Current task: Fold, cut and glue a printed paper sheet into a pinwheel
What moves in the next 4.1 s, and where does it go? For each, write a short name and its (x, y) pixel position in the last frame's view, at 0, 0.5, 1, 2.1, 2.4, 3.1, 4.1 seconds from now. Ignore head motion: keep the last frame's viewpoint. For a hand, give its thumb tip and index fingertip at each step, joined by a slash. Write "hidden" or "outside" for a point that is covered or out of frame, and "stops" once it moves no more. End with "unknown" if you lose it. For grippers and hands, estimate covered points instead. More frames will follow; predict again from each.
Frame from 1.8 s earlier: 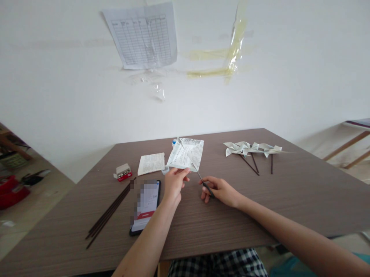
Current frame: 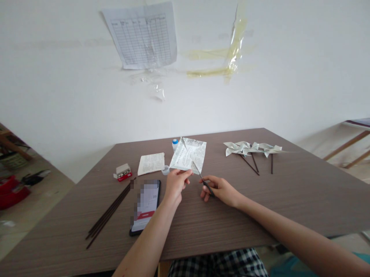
square printed paper sheet: (189, 155) (191, 156) (191, 157) (193, 161) (192, 162) (199, 169) (201, 168)
black-handled scissors: (203, 182) (205, 181) (204, 180) (204, 180) (205, 182) (217, 161) (216, 164)
left hand: (196, 169)/(191, 173) (197, 171)/(194, 175) (196, 172)/(193, 176) (198, 172)/(193, 176) (196, 170)/(191, 174) (196, 177)/(192, 178) (191, 168)/(188, 173)
right hand: (198, 187)/(198, 185) (198, 187)/(198, 184) (198, 187)/(199, 185) (198, 186)/(199, 185) (198, 188)/(200, 187) (215, 169)/(215, 162) (213, 171)/(214, 165)

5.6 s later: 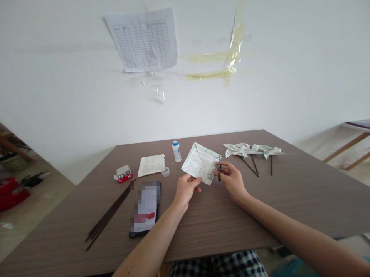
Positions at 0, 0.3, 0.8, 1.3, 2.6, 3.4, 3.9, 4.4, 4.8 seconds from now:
square printed paper sheet: (201, 163) (201, 163) (201, 162) (190, 158) (183, 156) stops
black-handled scissors: (220, 168) (218, 168) (217, 167) (212, 174) (207, 187) (204, 188) stops
left hand: (205, 178)/(202, 177) (203, 176)/(199, 177) (201, 173)/(197, 176) (193, 168)/(188, 173) (187, 164)/(183, 170) (188, 165)/(183, 170) stops
right hand: (210, 171)/(216, 165) (209, 172)/(215, 166) (208, 172)/(213, 167) (204, 176)/(208, 171) (199, 191)/(205, 194) (198, 196)/(202, 196) stops

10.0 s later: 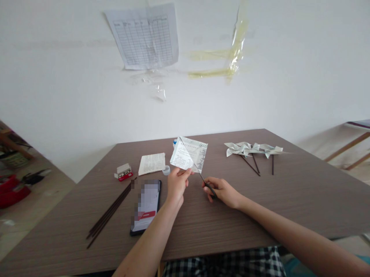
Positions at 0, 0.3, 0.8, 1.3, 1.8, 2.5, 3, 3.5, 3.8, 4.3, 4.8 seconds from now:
square printed paper sheet: (190, 154) (191, 155) (192, 156) (193, 157) (194, 159) (193, 160) (192, 170) (197, 174) (198, 174) (199, 176) (196, 181)
black-handled scissors: (205, 183) (205, 182) (206, 181) (206, 181) (206, 181) (209, 182) (219, 178) (218, 169) (217, 176) (214, 164) (192, 164)
left hand: (196, 166)/(190, 170) (197, 167)/(191, 170) (198, 168)/(192, 171) (199, 168)/(192, 171) (199, 170)/(193, 172) (196, 169)/(190, 170) (197, 179)/(191, 174) (191, 184)/(182, 165) (193, 184)/(192, 177) (192, 189)/(195, 182) (186, 197)/(192, 185)
right hand: (198, 188)/(202, 190) (199, 187)/(203, 189) (199, 186)/(203, 188) (199, 189)/(202, 188) (199, 187)/(204, 188) (201, 189)/(204, 188) (215, 186)/(216, 185) (218, 176)/(217, 171) (219, 178)/(214, 177) (220, 168)/(213, 167) (197, 165)/(195, 166)

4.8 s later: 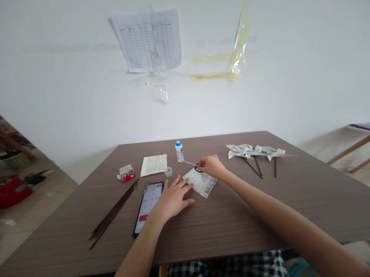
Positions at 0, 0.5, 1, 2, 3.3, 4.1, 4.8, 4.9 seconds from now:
black-handled scissors: (195, 165) (179, 168) (177, 165) stops
left hand: (189, 199)/(194, 186) (185, 198)/(191, 188) (185, 199)/(190, 189) (187, 196)/(190, 188) (195, 190)/(197, 185) (192, 194)/(194, 183) stops
right hand: (199, 167)/(197, 168) (185, 168)/(181, 167) (188, 170)/(184, 171) (199, 176)/(191, 171) (204, 176)/(198, 167) unknown

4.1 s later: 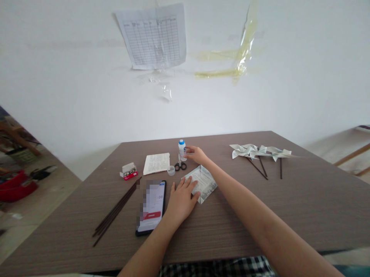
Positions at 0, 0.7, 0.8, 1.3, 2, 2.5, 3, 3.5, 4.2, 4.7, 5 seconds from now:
glue bottle with blue top: (184, 150) (185, 150) (187, 150) (205, 155) (211, 160) (212, 161) (214, 164) (213, 166) (211, 169) stops
left hand: (195, 193)/(197, 182) (194, 192)/(198, 182) (194, 192)/(197, 182) (195, 192)/(198, 183) (195, 192)/(198, 183) (195, 192)/(198, 183) (197, 193)/(200, 184) (201, 197)/(201, 185) (204, 197)/(203, 184) stops

